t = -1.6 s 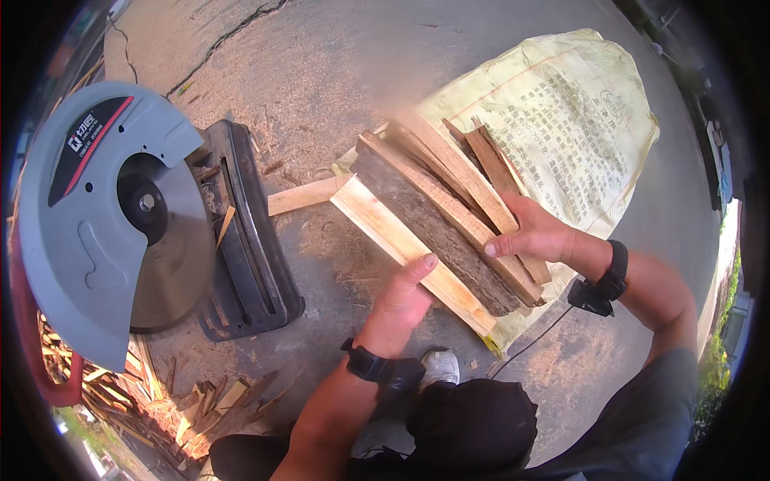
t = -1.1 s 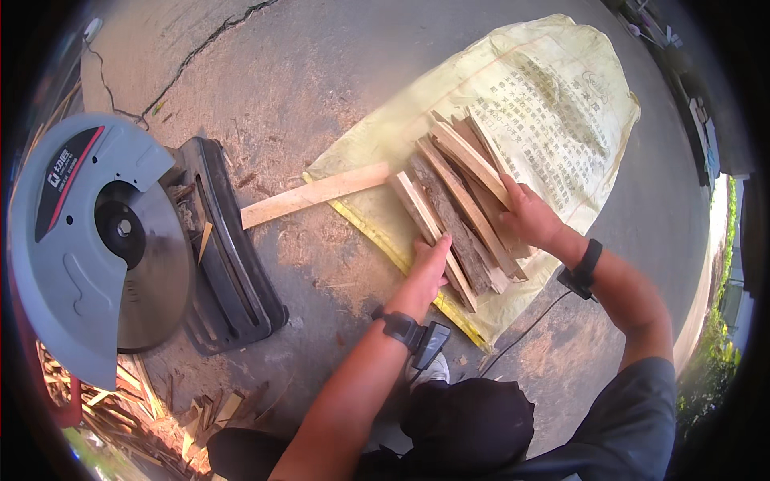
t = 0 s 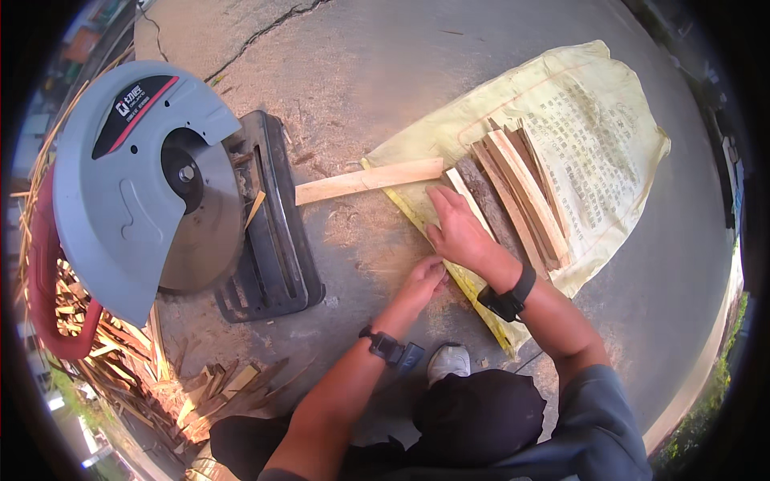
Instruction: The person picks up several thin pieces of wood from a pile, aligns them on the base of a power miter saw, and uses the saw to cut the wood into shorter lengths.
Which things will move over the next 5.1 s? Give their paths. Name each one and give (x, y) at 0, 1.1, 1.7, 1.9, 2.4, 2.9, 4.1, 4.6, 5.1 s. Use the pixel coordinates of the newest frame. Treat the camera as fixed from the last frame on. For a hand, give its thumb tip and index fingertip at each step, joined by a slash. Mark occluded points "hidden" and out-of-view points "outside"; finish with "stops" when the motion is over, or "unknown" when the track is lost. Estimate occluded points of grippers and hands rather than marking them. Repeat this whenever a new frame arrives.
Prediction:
short pale wood slat: (369, 179) (446, 113) (524, 171) (524, 171) (524, 171) (519, 163) (532, 191) stops
small wood splinter: (255, 208) (255, 208) (255, 208) (255, 208) (255, 208) (255, 208) (255, 208) (287, 271) (323, 332)
left hand: (446, 272)/(444, 256) (346, 342)/(342, 322) (349, 338)/(347, 318) (346, 336)/(345, 317) (349, 332)/(346, 313) (345, 330)/(341, 308) (239, 311)/(237, 307) (276, 216)/(270, 207) (320, 331)/(315, 327)
right hand: (433, 223)/(434, 186) (514, 161)/(517, 137) (462, 292)/(472, 258) (477, 286)/(474, 255) (498, 273)/(489, 253) (550, 210)/(559, 181) (388, 267)/(376, 246) (396, 314)/(394, 293) (347, 336)/(335, 313)

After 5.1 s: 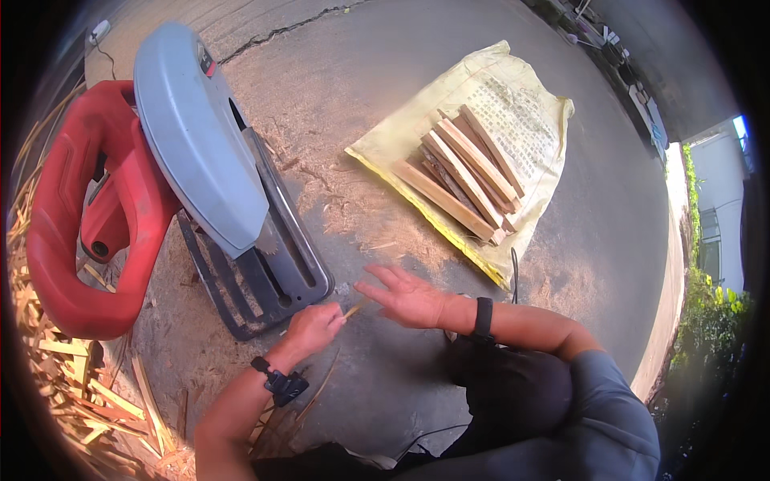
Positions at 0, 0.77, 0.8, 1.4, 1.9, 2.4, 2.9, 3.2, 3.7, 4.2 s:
bundle of long thin wood strips: (254, 434) (254, 434) (254, 434) (254, 434) (254, 434) (254, 434) (199, 478) (225, 465) (249, 468) (250, 460)
left hand: (342, 319)/(334, 318) (258, 401)/(256, 393) (254, 403)/(252, 396) (278, 440)/(273, 435) (267, 474)/(256, 465) (244, 427)/(220, 409) (228, 429)/(218, 415) (255, 424)/(242, 405) (304, 436)/(297, 420) (267, 454)/(242, 426)
right hand: (376, 304)/(361, 283) (546, 249)/(548, 248) (549, 267)/(550, 267) (625, 371)/(622, 368) (502, 269)/(495, 265) (421, 296)/(402, 288) (343, 419)/(320, 410) (308, 434)/(256, 416) (319, 410)/(277, 393) (324, 381)/(301, 375)

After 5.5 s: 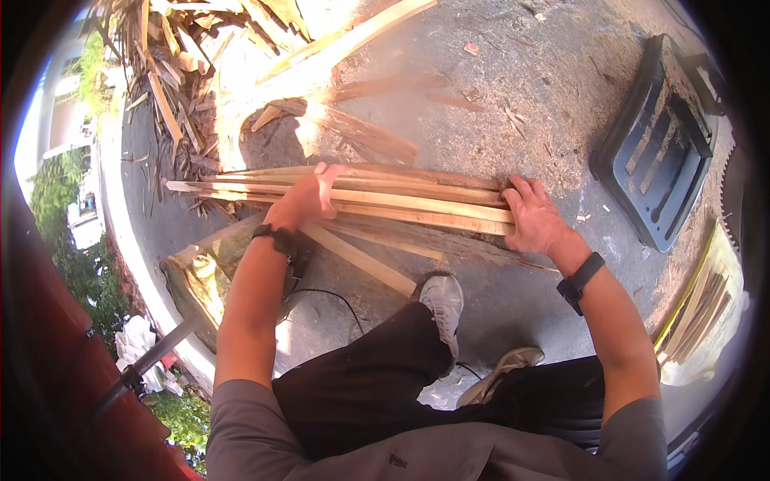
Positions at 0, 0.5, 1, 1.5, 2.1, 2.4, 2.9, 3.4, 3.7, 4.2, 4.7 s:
bundle of long thin wood strips: (361, 198) (362, 195) (359, 202) (356, 209) (364, 219) (395, 225) (406, 228) (419, 235) (446, 244) (544, 192) (642, 145)
left hand: (329, 205)/(345, 174) (328, 211)/(347, 161) (326, 212)/(344, 168) (331, 210)/(344, 173) (376, 243)/(392, 177) (386, 250)/(417, 186) (376, 232)/(402, 182) (429, 214)/(418, 197) (460, 222)/(432, 218) (579, 173)/(542, 135) (610, 170)/(649, 131)
right hand: (505, 230)/(507, 192) (504, 235)/(496, 181) (497, 239)/(495, 196) (502, 242)/(495, 200) (569, 271)/(562, 221) (600, 293)/(601, 242) (599, 291)/(599, 240) (596, 297)/(599, 251) (602, 312)/(610, 269) (645, 315)/(669, 281) (682, 288)/(704, 260)

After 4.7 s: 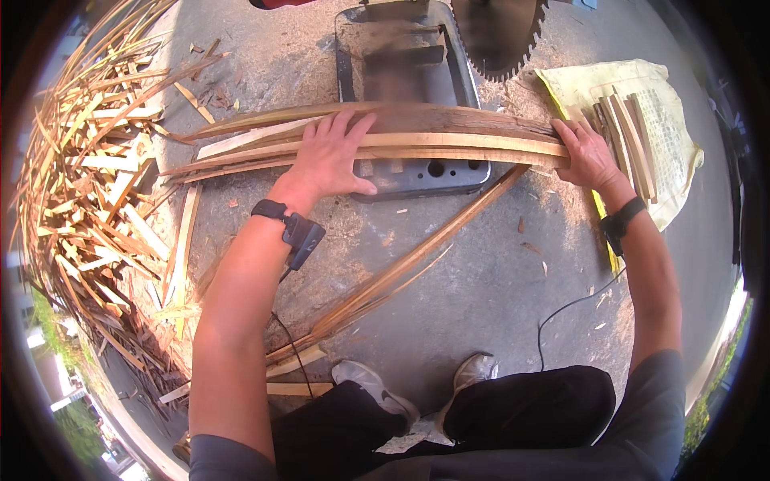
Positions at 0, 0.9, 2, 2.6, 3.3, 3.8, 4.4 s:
bundle of long thin wood strips: (367, 136) (361, 123) (393, 108) (369, 113) (372, 113) (362, 110) (348, 119)
left hand: (366, 185)/(366, 116) (371, 133)/(359, 93) (332, 167)/(328, 128) (350, 142)/(344, 79) (355, 150)/(358, 93) (363, 134)/(369, 82) (396, 120)/(391, 82)
right hand: (563, 164)/(553, 118) (527, 157)/(519, 126) (566, 124)/(580, 93) (552, 203)/(557, 179) (556, 228)/(556, 207) (638, 238)/(638, 210) unknown

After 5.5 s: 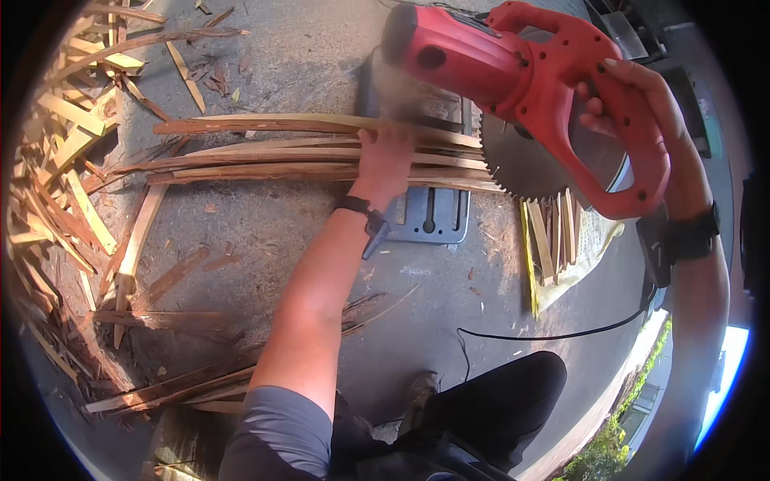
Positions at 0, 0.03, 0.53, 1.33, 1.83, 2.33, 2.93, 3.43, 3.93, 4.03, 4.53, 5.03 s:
bundle of long thin wood strips: (343, 152) (345, 152) (353, 151) (355, 149) (351, 148) (336, 146) (382, 152) (411, 159) (356, 148) (352, 146) (346, 163) (344, 214)
red and grey miter saw: (541, 90) (545, 91) (558, 106) (556, 106) (530, 135) (506, 150) (579, 113) stops
left hand: (405, 164)/(411, 138) (404, 163)/(410, 136) (400, 165)/(411, 137) (390, 172)/(402, 128) (390, 169)/(401, 130) (393, 173)/(402, 140) (380, 175)/(391, 121) (359, 189)/(387, 128) (321, 168)/(331, 112) (334, 161)/(338, 108) (353, 159)/(348, 139) (326, 235)/(324, 201)
right hand: (611, 69)/(589, 78) (611, 68)/(589, 76) (620, 72)/(596, 78) (613, 84)/(595, 96) (572, 153)/(559, 134) (525, 200)/(536, 166) (674, 199)/(646, 165) (546, 262)/(540, 256) (498, 271)/(487, 264) (476, 290)/(466, 282) (349, 219)/(335, 227) (335, 217)/(318, 214)

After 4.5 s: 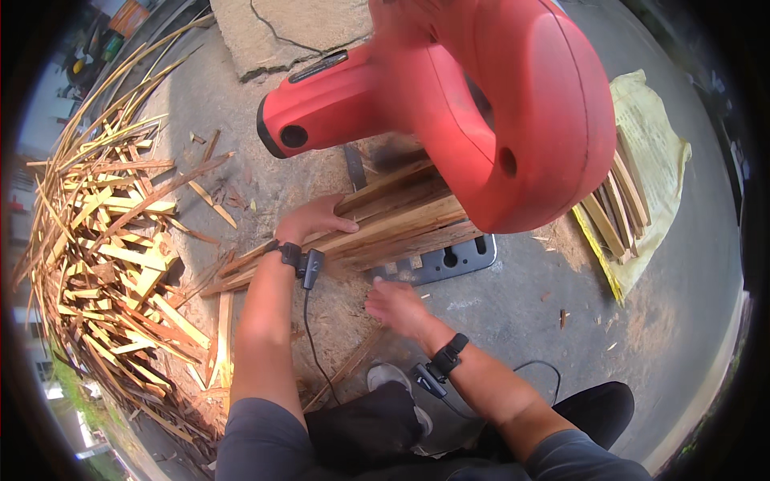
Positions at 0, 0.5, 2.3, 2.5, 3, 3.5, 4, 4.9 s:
bundle of long thin wood strips: (355, 231) (370, 275) (447, 220) (446, 197) (424, 187) (428, 182) (421, 181) (408, 178)
red and grey miter saw: (457, 96) (457, 96) (457, 96) (457, 96) (457, 96) (435, 81) (434, 78) (454, 126)
left hand: (354, 228)/(352, 206) (354, 301)/(353, 268) (409, 235)/(414, 206) (418, 208)/(418, 184) (415, 186)/(414, 169) (422, 193)/(402, 166) (431, 181)/(413, 143) (431, 157)/(419, 130)
right hand: (373, 280)/(371, 286) (359, 283)/(351, 282) (516, 201)/(496, 204) (521, 183)/(503, 188) (589, 207)/(574, 204) outside/(482, 12) (440, 2)/(431, 19) (455, 135)/(457, 108)

